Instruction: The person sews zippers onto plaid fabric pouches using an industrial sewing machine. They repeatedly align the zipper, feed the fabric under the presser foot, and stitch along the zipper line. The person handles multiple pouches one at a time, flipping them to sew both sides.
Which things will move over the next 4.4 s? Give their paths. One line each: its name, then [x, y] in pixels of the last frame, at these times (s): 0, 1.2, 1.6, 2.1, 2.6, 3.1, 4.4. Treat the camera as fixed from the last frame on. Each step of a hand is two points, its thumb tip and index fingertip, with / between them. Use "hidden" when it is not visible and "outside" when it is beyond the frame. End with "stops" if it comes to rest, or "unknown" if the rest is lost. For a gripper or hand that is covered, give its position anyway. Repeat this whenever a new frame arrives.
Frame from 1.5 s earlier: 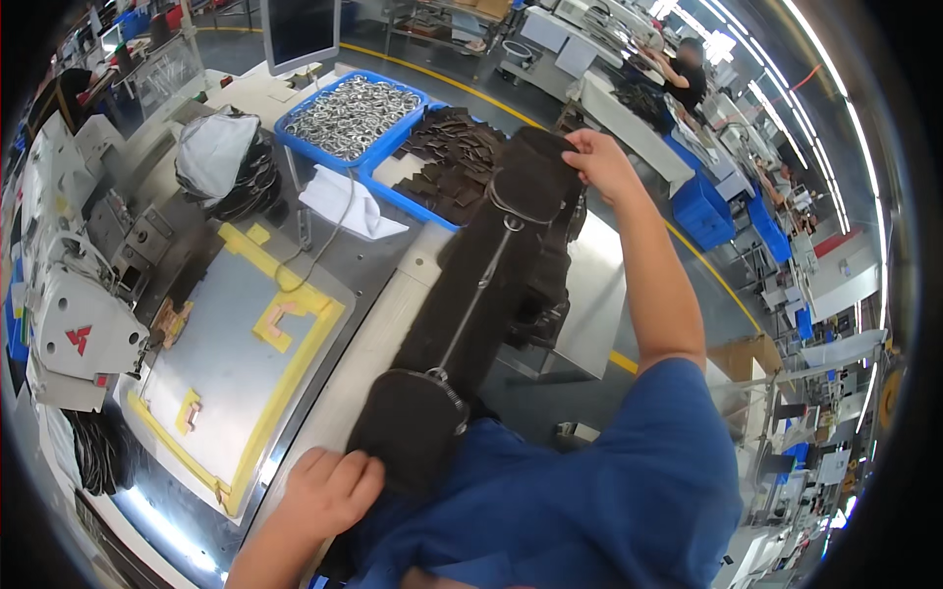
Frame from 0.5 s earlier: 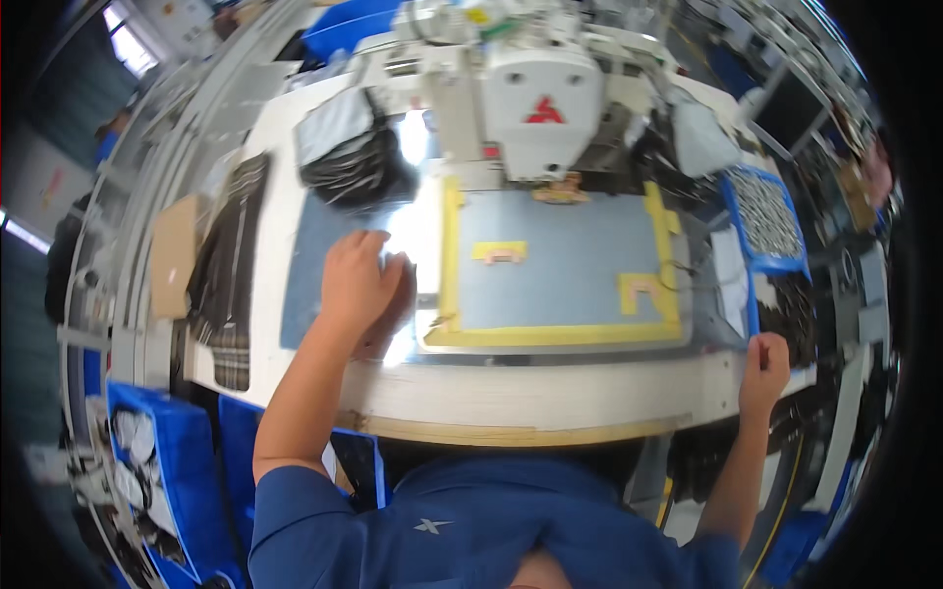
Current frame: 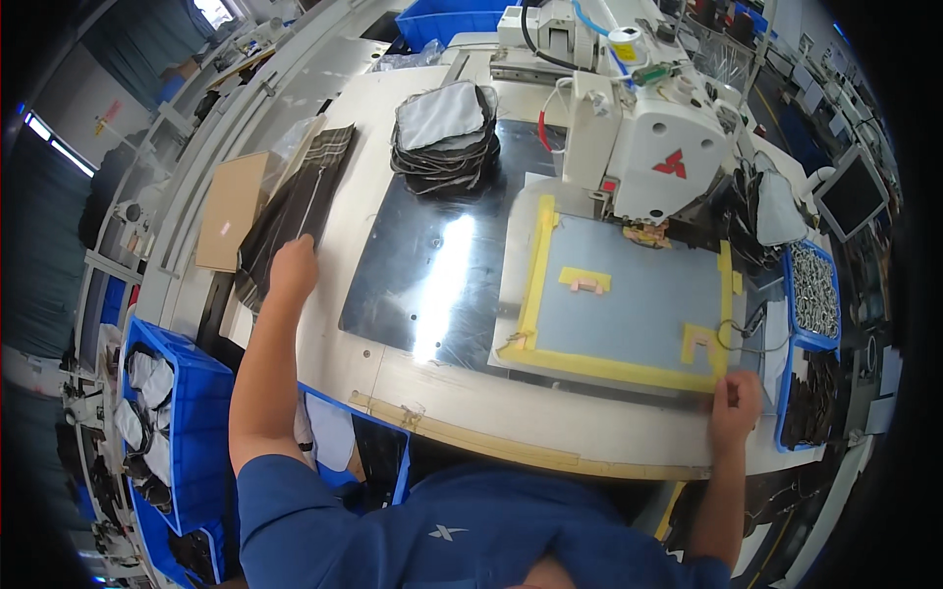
dark zipper panel with plaid ends: [299, 218] [687, 289] [703, 278] [716, 274] [686, 297] [691, 289] [658, 306]
left hand: [308, 255]/[305, 247] [633, 303]/[638, 277] [629, 351]/[637, 324] [601, 325]/[632, 296] [601, 351]/[624, 352] [605, 345]/[620, 349] [611, 352]/[617, 356]
right hand: [724, 383]/[727, 386] [656, 296]/[652, 261] [675, 301]/[669, 248] [653, 318]/[653, 275] [649, 320]/[653, 282] [650, 310]/[657, 254] [662, 364]/[663, 340]

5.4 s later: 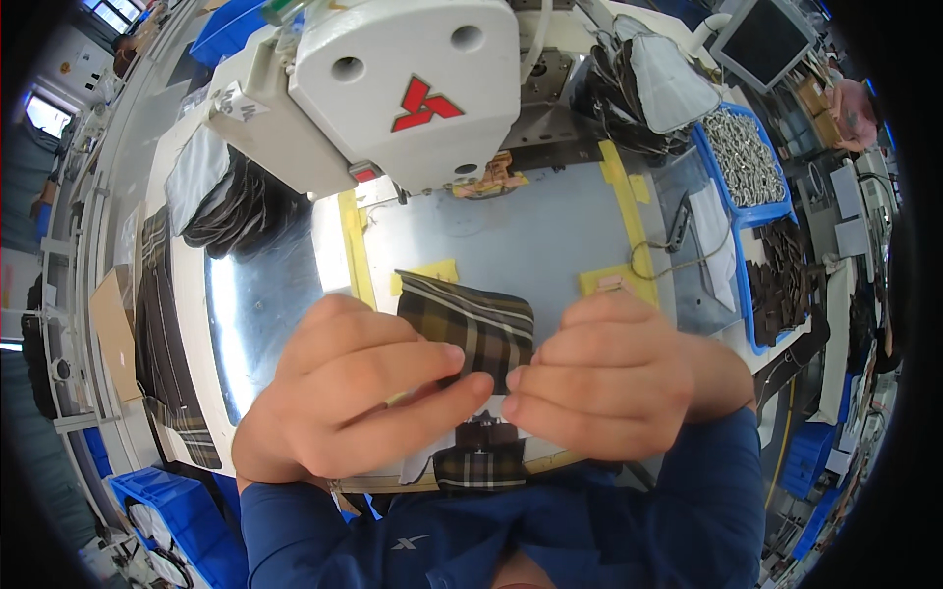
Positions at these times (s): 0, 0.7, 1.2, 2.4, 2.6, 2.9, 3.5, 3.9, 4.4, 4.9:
dark zipper panel with plaid ends: [479, 375] [490, 374] [492, 360] [519, 324] [525, 319] [526, 315] [525, 315] [523, 325] stops
left hand: [445, 387]/[454, 391] [477, 422]/[467, 411] [477, 414]/[488, 395] [514, 313]/[492, 219] [517, 318]/[495, 220] [518, 318]/[493, 222] [511, 318]/[496, 222] [504, 320]/[493, 223] [497, 311]/[492, 220] [507, 311]/[492, 219]
right hand: [536, 410]/[529, 395] [534, 421]/[529, 407] [531, 409]/[529, 400] [507, 208]/[526, 204] [511, 205]/[535, 207] [520, 208]/[537, 200] [509, 289]/[510, 230] [510, 281]/[514, 232] [750, 250]/[756, 247] [752, 254]/[756, 250]

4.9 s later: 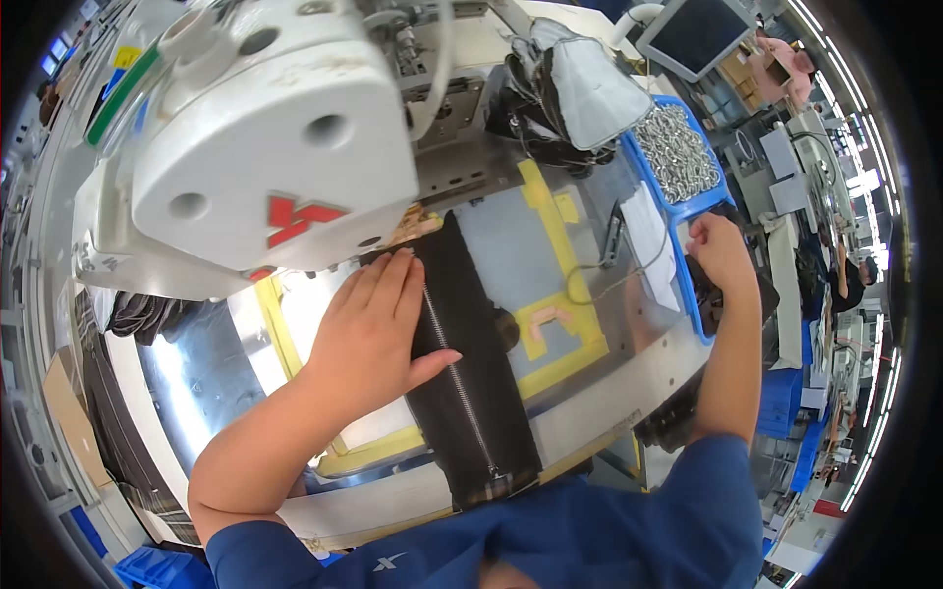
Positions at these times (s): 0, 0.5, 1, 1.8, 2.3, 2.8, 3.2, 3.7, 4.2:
dark zipper panel with plaid ends: [460, 368] [465, 363] [460, 364] [461, 367] [459, 365] [461, 364] [435, 376] [430, 377] [427, 378]
small brown leather tab: hidden [703, 254] [425, 242] [423, 267] [412, 263] [416, 263] [390, 258] hidden hidden
left hand: [444, 357]/[414, 266] [461, 354]/[423, 267] [456, 362]/[429, 284] [457, 363]/[446, 313] [441, 339]/[415, 279] [438, 344]/[409, 277] [418, 341]/[380, 270] [420, 350]/[381, 284] [421, 349]/[383, 280]
right hand: [694, 245]/[697, 240] [701, 250]/[703, 247] [439, 240]/[429, 219] [447, 283]/[435, 269] [442, 282]/[427, 265] [450, 287]/[437, 271] [423, 278]/[412, 266] [422, 281]/[413, 272] [422, 282]/[415, 273]

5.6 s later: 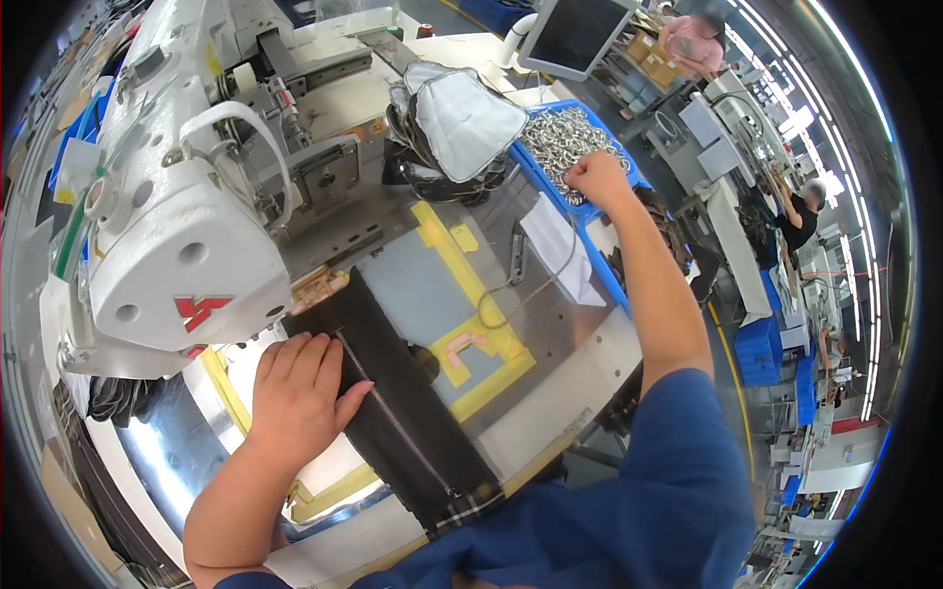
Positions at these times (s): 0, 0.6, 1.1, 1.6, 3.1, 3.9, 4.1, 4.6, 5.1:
dark zipper panel with plaid ends: [392, 405] [391, 407] [389, 406] [390, 407] [387, 404] [364, 418] stops
metal D-ring: [572, 180] [416, 269] [332, 324] hidden hidden hidden hidden hidden hidden
left hand: [360, 387]/[335, 343] [369, 390]/[342, 344] [374, 396]/[338, 335] [375, 396]/[342, 329] [360, 386]/[330, 327] [337, 385]/[298, 330] [339, 391]/[301, 336] [335, 388]/[297, 335] [346, 395]/[300, 332]
right hand: [569, 180]/[575, 180] [424, 260]/[422, 251] [355, 325]/[344, 315] [339, 300]/[343, 295] [364, 324]/[339, 302] [335, 330]/[326, 318] [343, 338]/[333, 324] [342, 343]/[330, 326] [338, 362]/[320, 318]

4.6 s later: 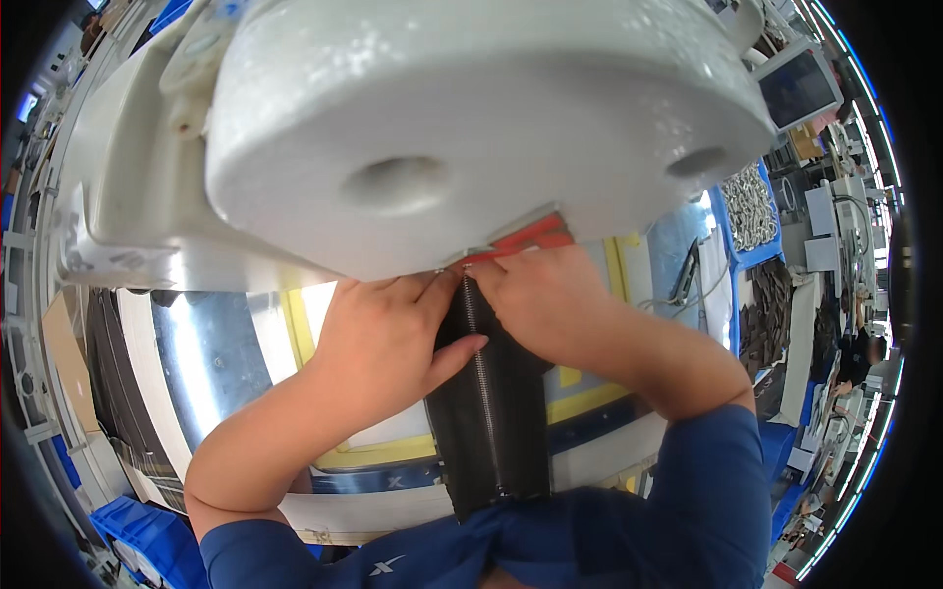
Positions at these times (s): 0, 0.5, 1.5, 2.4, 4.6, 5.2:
dark zipper panel with plaid ends: [485, 386] [487, 390] [491, 402] [492, 400] [478, 325] [478, 325]
left hand: [470, 345]/[449, 269] [472, 353]/[453, 266] [485, 382]/[448, 261] [480, 378]/[447, 255] [469, 337]/[460, 287] [429, 340]/[430, 335]
right hand: [495, 296]/[487, 271] [483, 315]/[481, 259] [462, 360]/[476, 254] [460, 357]/[476, 251] [506, 349]/[480, 299] [509, 340]/[513, 327]

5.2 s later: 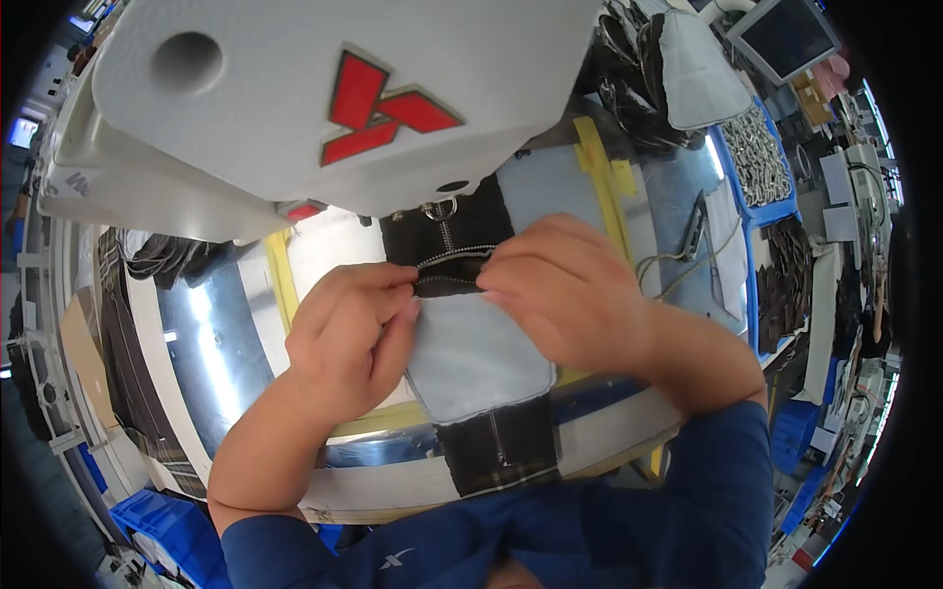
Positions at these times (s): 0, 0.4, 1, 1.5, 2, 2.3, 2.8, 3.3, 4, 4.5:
grey-lined pouch end piece: [474, 342] [479, 363] [472, 371] [468, 375] [469, 375] [471, 374] [472, 364] [456, 282] [455, 270] [446, 273]
left hand: [409, 301]/[404, 293] [421, 315]/[425, 299] [439, 321]/[438, 307] [440, 327]/[445, 314] [439, 326]/[440, 314] [442, 328]/[445, 315] [434, 303]/[423, 297] [399, 222]/[384, 207] [360, 230]/[364, 207] [370, 222]/[362, 201]
right hand: [490, 296]/[490, 280] [487, 316]/[487, 303] [478, 321]/[480, 306] [481, 320]/[478, 311] [484, 321]/[477, 310] [483, 326]/[478, 312] [476, 295]/[478, 287] [462, 212]/[475, 203] [469, 196]/[471, 194] [477, 201]/[466, 197]

